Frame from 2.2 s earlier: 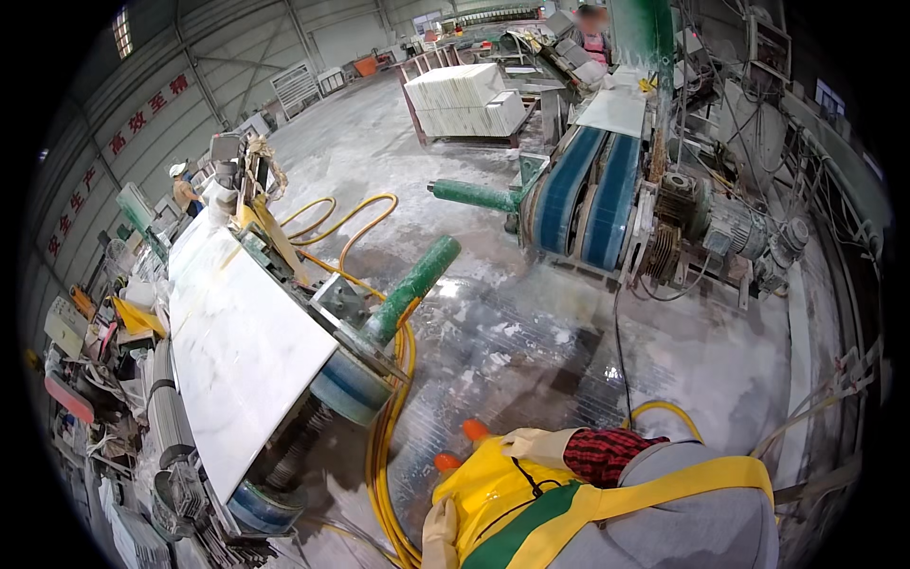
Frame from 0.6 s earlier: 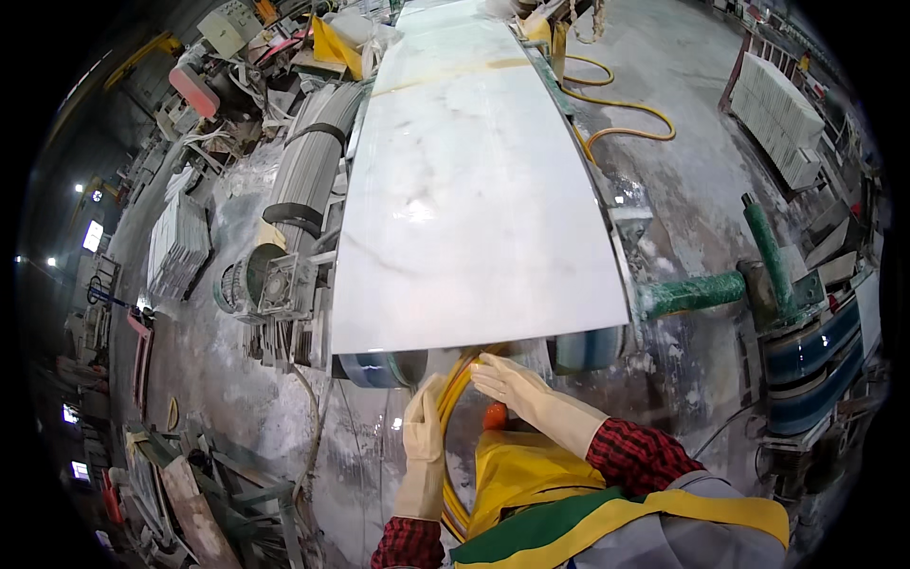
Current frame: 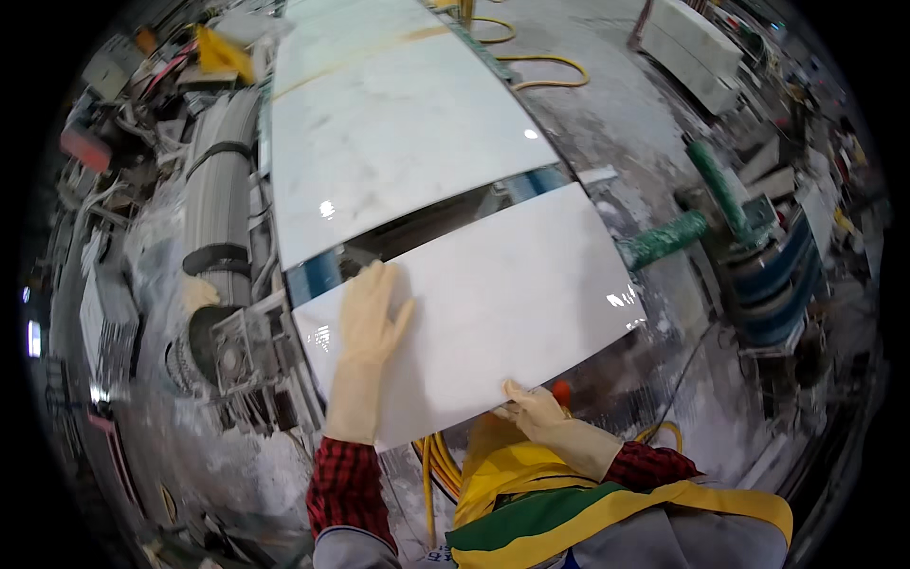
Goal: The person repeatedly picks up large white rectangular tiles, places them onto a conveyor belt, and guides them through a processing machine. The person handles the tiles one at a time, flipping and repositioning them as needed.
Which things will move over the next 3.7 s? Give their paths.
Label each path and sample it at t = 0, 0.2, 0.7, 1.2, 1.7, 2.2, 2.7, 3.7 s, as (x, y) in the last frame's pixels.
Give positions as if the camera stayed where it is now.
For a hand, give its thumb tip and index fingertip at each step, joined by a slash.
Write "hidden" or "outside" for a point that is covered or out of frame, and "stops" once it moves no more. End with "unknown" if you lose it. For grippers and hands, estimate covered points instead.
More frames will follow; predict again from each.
white rectangular marble tile: (476, 313) (481, 307) (579, 271) (758, 235) (768, 301) (789, 280) (801, 268) (810, 253)
left hand: (402, 294)/(393, 264) (401, 273)/(381, 256) (410, 280)/(384, 279) (681, 204)/(666, 218) (736, 261)/(719, 267) (755, 253)/(741, 256) (737, 262)/(723, 269) (757, 250)/(751, 261)
right hand: (505, 381)/(495, 382) (494, 385)/(486, 385) (533, 379)/(523, 381) (756, 295)/(748, 291) (765, 335)/(757, 340) (779, 326)/(779, 324) (766, 339)/(755, 344) (770, 323)/(758, 317)

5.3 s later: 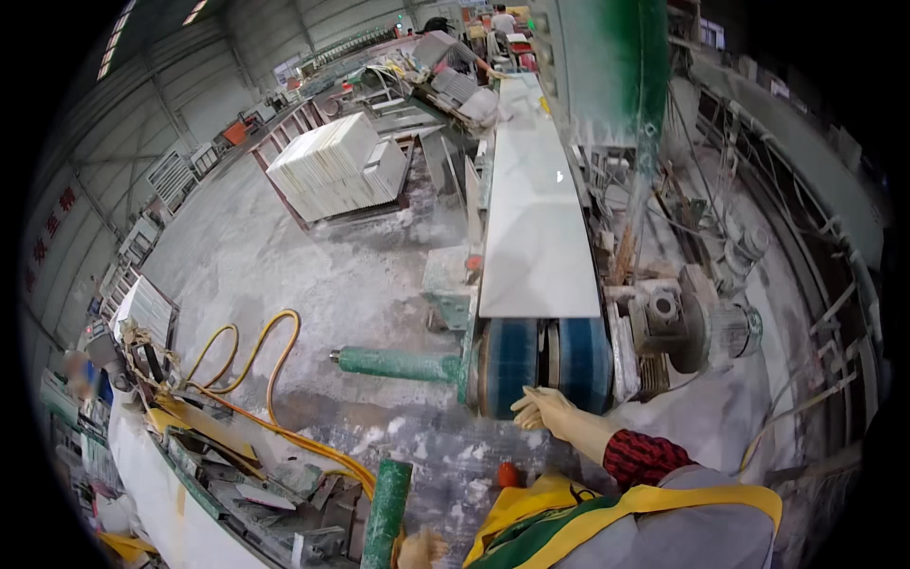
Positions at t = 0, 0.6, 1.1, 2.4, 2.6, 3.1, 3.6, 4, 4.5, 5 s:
white rectangular marble tile: (216, 543) (216, 543) (216, 543) outside outside outside outside (405, 455) (512, 453) (535, 427)
left hand: (436, 527)/(439, 529) outside outside outside outside outside outside (327, 549)/(342, 539) (436, 483)/(445, 484) (462, 443)/(470, 446)
right hand: (531, 390)/(517, 409) (462, 499)/(463, 518) outside outside outside outside outside (479, 508)/(476, 494) (570, 440)/(569, 433) (587, 410)/(587, 407)

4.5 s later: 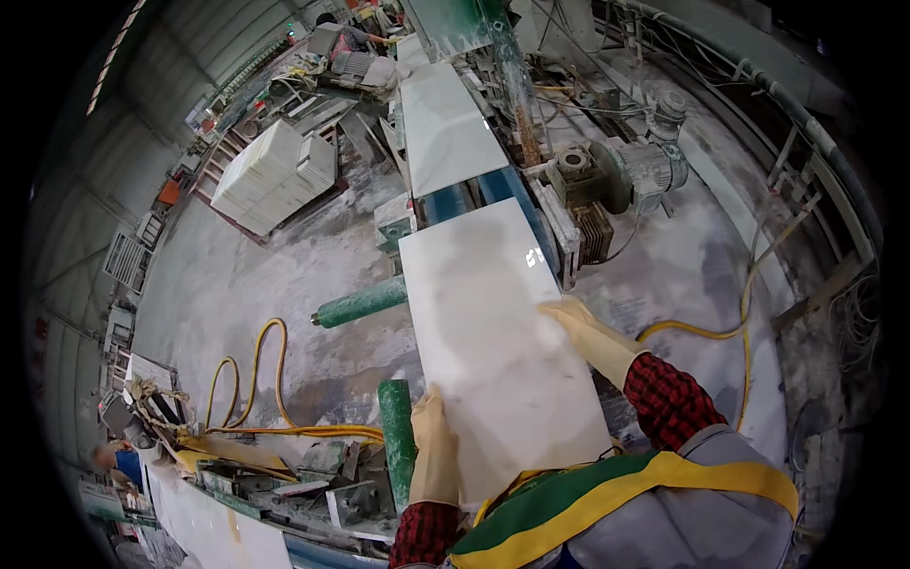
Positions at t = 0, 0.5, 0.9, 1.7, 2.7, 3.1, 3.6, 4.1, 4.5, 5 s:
white rectangular marble tile: (495, 341) (505, 308) (499, 280) (493, 271) (484, 239) (485, 233) (483, 232) (474, 223) (468, 221) (467, 219)
left hand: (430, 384)/(440, 386) (443, 342)/(453, 346) (445, 315)/(457, 321) (441, 297)/(450, 302) (443, 296)/(454, 300) (446, 288)/(459, 292) (473, 364)/(470, 353) (456, 331)/(474, 339) (454, 331)/(471, 334) (441, 354)/(452, 349)
right hand: (539, 307)/(538, 304) (548, 280)/(549, 280) (556, 295)/(558, 295) (548, 272)/(553, 279) (549, 271)/(556, 278) (560, 276)/(562, 267) (567, 298)/(570, 308) (558, 285)/(567, 289) (523, 343)/(507, 307) (511, 318)/(486, 301)

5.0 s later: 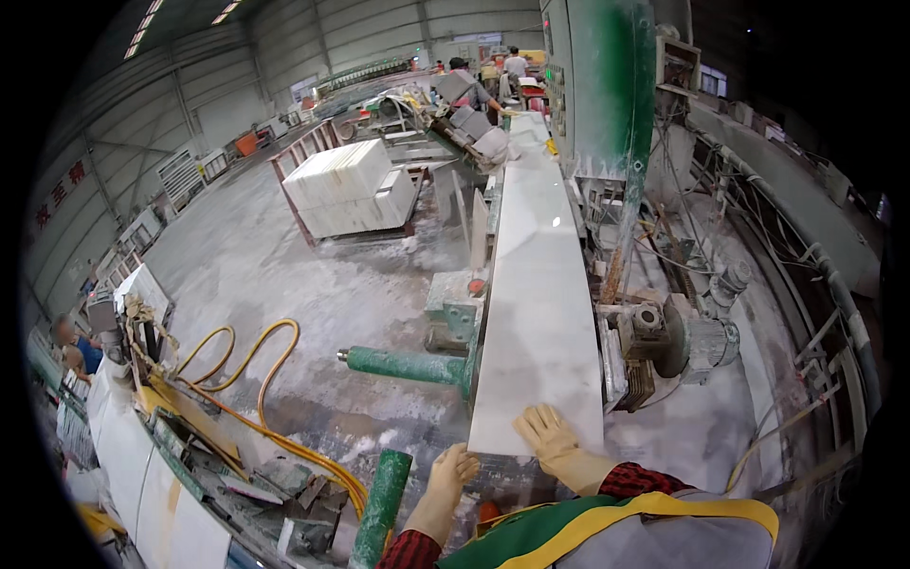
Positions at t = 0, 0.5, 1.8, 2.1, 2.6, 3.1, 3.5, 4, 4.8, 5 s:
white rectangular marble tile: (540, 344) (521, 388) (513, 409) stops
left hand: (456, 448)/(465, 446) (422, 554)/(432, 564) (401, 529)/(413, 525) (372, 523)/(384, 524) (403, 538)/(381, 532) (482, 545)/(486, 556) (497, 538)/(502, 558) (420, 528)/(400, 520) (395, 531)/(410, 527) (377, 539)/(396, 537)
right hand: (534, 442)/(519, 419) (534, 435)/(517, 413) (410, 535)/(422, 534) (387, 536)/(405, 538) (407, 518)/(396, 521) (393, 496)/(396, 491) (400, 481)/(390, 454) (425, 516)/(420, 531) (394, 531)/(409, 523) outside/(401, 560)

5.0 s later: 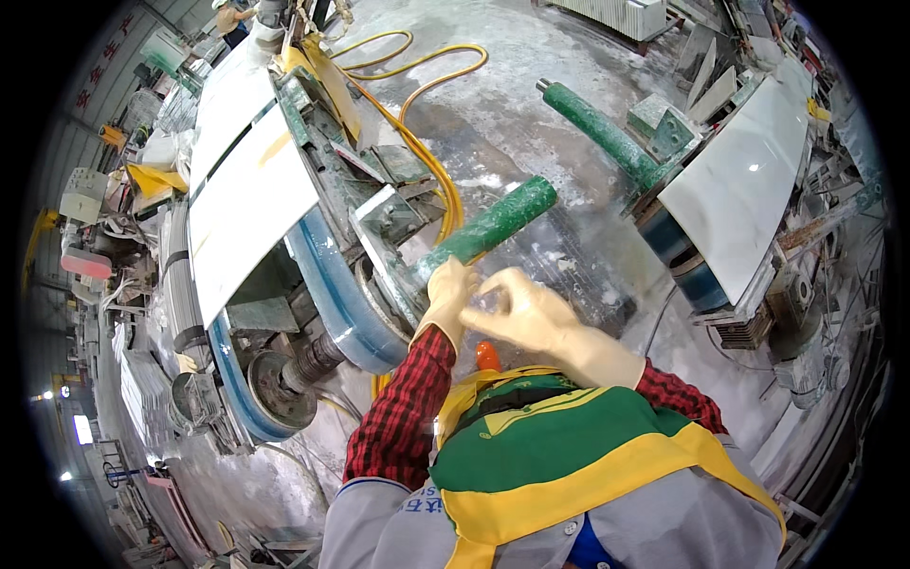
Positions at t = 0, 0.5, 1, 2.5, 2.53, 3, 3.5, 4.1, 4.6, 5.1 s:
left hand: (466, 254)/(481, 265) (474, 259)/(488, 271) (505, 268)/(510, 268) (482, 261)/(477, 237) (482, 260)/(477, 235) (493, 282)/(489, 250) (577, 470)/(533, 436) (667, 547)/(661, 503) (683, 557)/(697, 503) (694, 538)/(716, 482)
right hand: (471, 310)/(489, 281) (540, 268)/(544, 262) (488, 293)/(498, 289) (483, 296)/(472, 259) (482, 296)/(472, 259) (482, 309)/(472, 262) (579, 303)/(565, 283) (569, 320)/(554, 298) (571, 319)/(556, 298) (573, 313)/(558, 295)

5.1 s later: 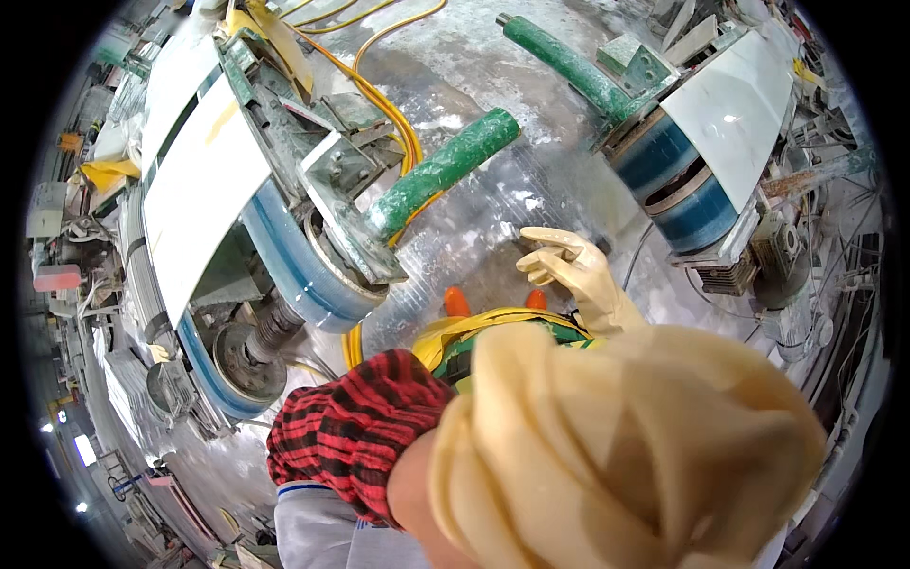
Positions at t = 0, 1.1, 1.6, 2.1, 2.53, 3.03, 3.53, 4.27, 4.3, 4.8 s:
left hand: (696, 545)/(723, 470) (475, 176)/(489, 177) (513, 199)/(487, 162) (455, 186)/(436, 152) (394, 168)/(389, 167) (410, 203)/(418, 189) (411, 209)/(431, 201) (422, 173)/(396, 161) (430, 184)/(406, 169) (243, 203)/(245, 182)
right hand: (541, 254)/(524, 235) (488, 244)/(484, 218) (488, 223)/(485, 206) (492, 229)/(489, 221) (460, 235)/(459, 223) (431, 256)/(415, 201) (438, 229)/(428, 206) (387, 277)/(398, 269) (386, 277)/(394, 267) (310, 293)/(325, 292)

